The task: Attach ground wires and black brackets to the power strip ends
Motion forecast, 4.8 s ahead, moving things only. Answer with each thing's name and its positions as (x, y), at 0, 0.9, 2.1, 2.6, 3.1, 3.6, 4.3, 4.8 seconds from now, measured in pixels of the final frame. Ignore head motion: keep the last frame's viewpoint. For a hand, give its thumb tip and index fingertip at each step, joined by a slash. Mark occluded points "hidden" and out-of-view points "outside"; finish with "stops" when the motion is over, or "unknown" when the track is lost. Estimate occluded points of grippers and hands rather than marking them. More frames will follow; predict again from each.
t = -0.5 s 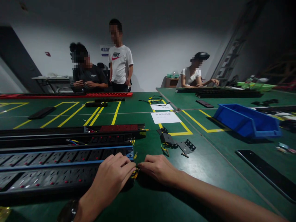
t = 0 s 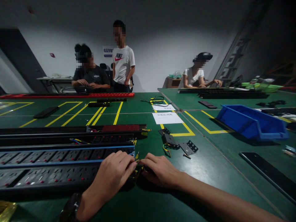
yellow-green ground wire: (138, 168) (138, 173) (137, 175) (135, 172) (136, 171) (138, 172) (137, 175) (136, 176)
left hand: (134, 162)/(134, 166) (132, 159)/(131, 165) (132, 156)/(130, 163) (132, 156)/(130, 163) (131, 157)/(131, 164) (132, 159)/(131, 165) (129, 163)/(130, 164) (131, 161)/(132, 166)
right hand: (143, 171)/(139, 165) (145, 174)/(143, 172) (141, 169)/(143, 168) (143, 171)/(143, 172) stops

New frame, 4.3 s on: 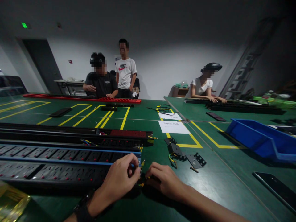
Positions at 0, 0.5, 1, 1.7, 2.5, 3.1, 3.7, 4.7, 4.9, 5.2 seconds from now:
yellow-green ground wire: (143, 182) (142, 183) (143, 183) (143, 181) (148, 178) (147, 177) (145, 181) (147, 178) stops
left hand: (137, 169)/(137, 170) (139, 167)/(139, 172) (141, 173)/(141, 176) (141, 174)/(142, 176) (147, 188)/(145, 177) (146, 186)/(143, 181) (146, 186)/(143, 183) (144, 180)/(144, 182) stops
right hand: (147, 181)/(146, 180) (147, 178)/(147, 180) (148, 178)/(147, 180) (148, 179)/(147, 180) (149, 180)/(147, 180) (150, 177)/(148, 178) (149, 176)/(148, 179) (149, 175)/(147, 175) (169, 157)/(165, 153) (201, 141)/(201, 144)

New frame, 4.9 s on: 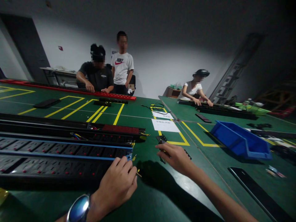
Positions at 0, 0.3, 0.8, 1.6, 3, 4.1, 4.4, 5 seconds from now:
black metal bracket: (168, 149) (168, 149) (168, 149) (182, 152) (153, 175) (154, 181) (154, 180) (152, 177)
right hand: (159, 153)/(155, 149) (189, 139)/(188, 142) (179, 144)/(179, 148) (178, 144)/(179, 150) (157, 180)/(158, 180) (159, 182)/(157, 176) (160, 181)/(158, 175) (159, 178)/(160, 175)

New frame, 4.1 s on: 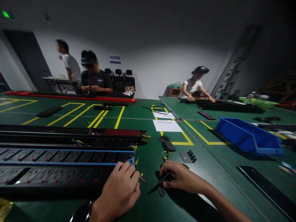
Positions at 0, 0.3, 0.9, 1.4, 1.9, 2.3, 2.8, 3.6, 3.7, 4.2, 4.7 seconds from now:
black metal bracket: (159, 184) (159, 184) (157, 181) (154, 180) (148, 182) (145, 181) (144, 176) (141, 182) (140, 182) (143, 177) (141, 180)
left hand: (137, 181)/(137, 184) (137, 181)/(137, 184) (137, 182)/(138, 184) (137, 182)/(137, 184) (137, 182)/(137, 184) (139, 184)/(138, 184) (138, 181)/(138, 183) (140, 185)/(137, 182) (140, 185)/(136, 181) (137, 184)/(136, 191) (136, 182)/(135, 192)
right hand: (164, 186)/(161, 179) (165, 185)/(162, 178) (164, 181)/(164, 178) (162, 177)/(162, 176) (153, 184)/(149, 178) (149, 180)/(146, 176) (145, 178)/(143, 172) (152, 178)/(146, 178) (151, 177)/(146, 178) (148, 177)/(146, 179) (152, 168)/(151, 170)

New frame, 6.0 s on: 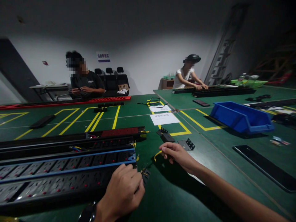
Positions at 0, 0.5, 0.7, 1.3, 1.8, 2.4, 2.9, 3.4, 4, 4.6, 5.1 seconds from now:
yellow-green ground wire: (157, 154) (163, 149) (162, 149) (157, 152) (157, 153) (147, 157) (137, 153) (137, 156) (137, 156) (137, 157) (140, 156)
left hand: (139, 178)/(138, 189) (138, 179)/(136, 190) (137, 178)/(134, 187) (156, 156)/(155, 152) (157, 154)/(156, 154) (142, 158)/(146, 159) (132, 153)/(134, 152) (132, 154)/(136, 155) (133, 155)/(136, 156) (133, 155)/(135, 156) (139, 157)/(140, 154)
right hand: (160, 149)/(159, 150) (164, 148)/(165, 145) (164, 147)/(165, 146) (160, 152)/(160, 152) (158, 154)/(160, 152) (161, 147)/(160, 144) (161, 147)/(160, 145) (161, 149)/(159, 147) (160, 149)/(159, 147) (160, 150)/(159, 150) (160, 151)/(159, 151)

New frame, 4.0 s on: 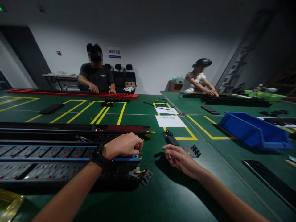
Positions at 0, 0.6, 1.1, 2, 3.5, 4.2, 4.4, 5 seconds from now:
left hand: (136, 152)/(139, 154) (137, 152)/(139, 154) (142, 155)/(143, 152) (136, 153)/(137, 155) (142, 155)/(139, 154) stops
right hand: (165, 151)/(164, 149) (165, 152)/(164, 151) (165, 153)/(164, 153) (165, 153)/(164, 153) (163, 153)/(162, 154) (191, 139)/(195, 147) (190, 143)/(194, 149) (193, 145)/(197, 150)

